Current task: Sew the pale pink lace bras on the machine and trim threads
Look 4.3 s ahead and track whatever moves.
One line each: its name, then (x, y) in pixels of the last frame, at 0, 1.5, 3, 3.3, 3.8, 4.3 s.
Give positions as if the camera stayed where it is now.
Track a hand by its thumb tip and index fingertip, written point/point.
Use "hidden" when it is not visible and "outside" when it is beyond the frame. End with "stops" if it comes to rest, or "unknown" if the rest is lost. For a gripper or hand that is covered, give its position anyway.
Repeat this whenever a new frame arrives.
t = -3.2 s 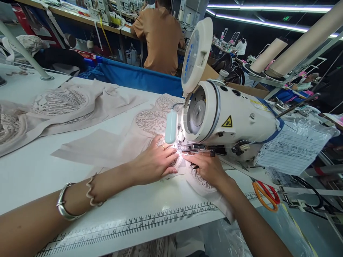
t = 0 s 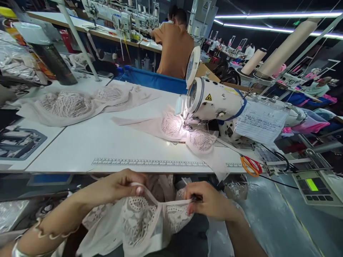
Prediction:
pale pink lace bra: (155, 218) (194, 228) (156, 215) (164, 206) (172, 235) (170, 207)
black thread snips: (196, 198) hidden (205, 213) (200, 199) (220, 233) (222, 206)
right hand: (185, 210)/(192, 210) (196, 209)/(204, 217) (196, 207)/(193, 212) (197, 193)/(187, 191) (202, 236)/(203, 239) (207, 203)/(207, 207)

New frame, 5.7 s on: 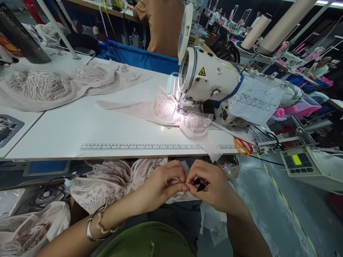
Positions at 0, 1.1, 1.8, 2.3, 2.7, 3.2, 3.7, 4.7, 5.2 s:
pale pink lace bra: (171, 187) (184, 186) (187, 184) (189, 187) (189, 185) (188, 185) (187, 186) (180, 186) (175, 183)
black thread snips: (199, 184) (209, 173) (212, 173) (217, 170) (216, 170) (202, 171) (217, 175) (252, 183) (243, 174)
left hand: (187, 186)/(184, 188) (184, 177)/(180, 186) (182, 174)/(177, 184) (187, 174)/(179, 183) (197, 172)/(191, 181) (197, 170)/(197, 176) (196, 170)/(194, 179) (161, 176)/(162, 172) (159, 175)/(161, 171)
right hand: (187, 182)/(190, 185) (196, 174)/(201, 175) (196, 170)/(201, 170) (199, 169)/(203, 174) (201, 164)/(200, 171) (199, 165)/(195, 168) (207, 161)/(200, 162) (232, 171)/(229, 175) (226, 165)/(225, 169)

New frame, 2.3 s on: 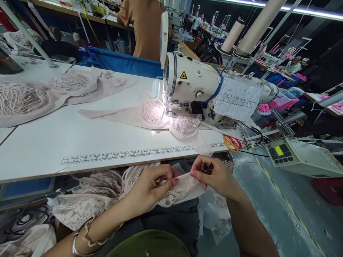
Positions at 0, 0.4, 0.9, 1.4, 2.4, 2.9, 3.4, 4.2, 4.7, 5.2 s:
pale pink lace bra: (180, 190) (180, 188) (178, 188) (178, 188) (167, 191) (160, 190) (163, 183) (180, 189) (185, 190) (181, 186)
black thread snips: (206, 170) (205, 170) (191, 172) (206, 174) (239, 178) (230, 171) (219, 165) (212, 177) (207, 183) hidden
left hand: (177, 177)/(170, 187) (187, 173)/(182, 183) (186, 172)/(188, 178) (186, 172)/(185, 181) (152, 182)/(153, 178) (150, 181)/(152, 177) (148, 178)/(148, 174) (180, 191)/(186, 177) (187, 178)/(187, 190) (191, 180)/(190, 185)
right hand: (188, 171)/(193, 175) (190, 165)/(190, 172) (188, 167)/(186, 170) (195, 161)/(190, 164) (220, 169)/(218, 173) (214, 163)/(215, 167) (201, 165)/(203, 166) (195, 180)/(199, 184) (193, 177)/(195, 184) (205, 168)/(198, 179)

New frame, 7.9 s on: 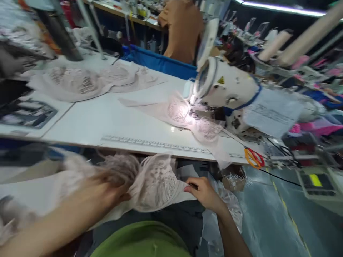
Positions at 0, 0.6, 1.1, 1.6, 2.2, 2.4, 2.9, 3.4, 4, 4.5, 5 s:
pale pink lace bra: (191, 122) (191, 122) (190, 122) (190, 124) (189, 125) (188, 124) (187, 122) (187, 123) (185, 124) stops
pale pink lace bra: (137, 187) (144, 187) (153, 186) (153, 186) (153, 186) (153, 186) (153, 186) (153, 186) hidden hidden hidden
black thread snips: hidden hidden (210, 134) (204, 131) (199, 128) stops
right hand: (182, 186)/(186, 194) (189, 174)/(190, 180) (209, 132)/(203, 130) unknown

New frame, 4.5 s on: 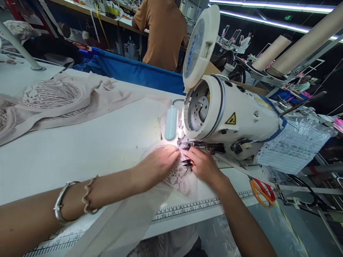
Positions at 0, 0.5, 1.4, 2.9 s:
pale pink lace bra: (174, 163) (172, 163) (168, 156) (164, 145)
black thread snips: (187, 163) (190, 166) (190, 168) (193, 170)
right hand: (194, 159)/(180, 151) (194, 157)/(180, 156) (192, 157)/(177, 155) (190, 158)/(180, 160)

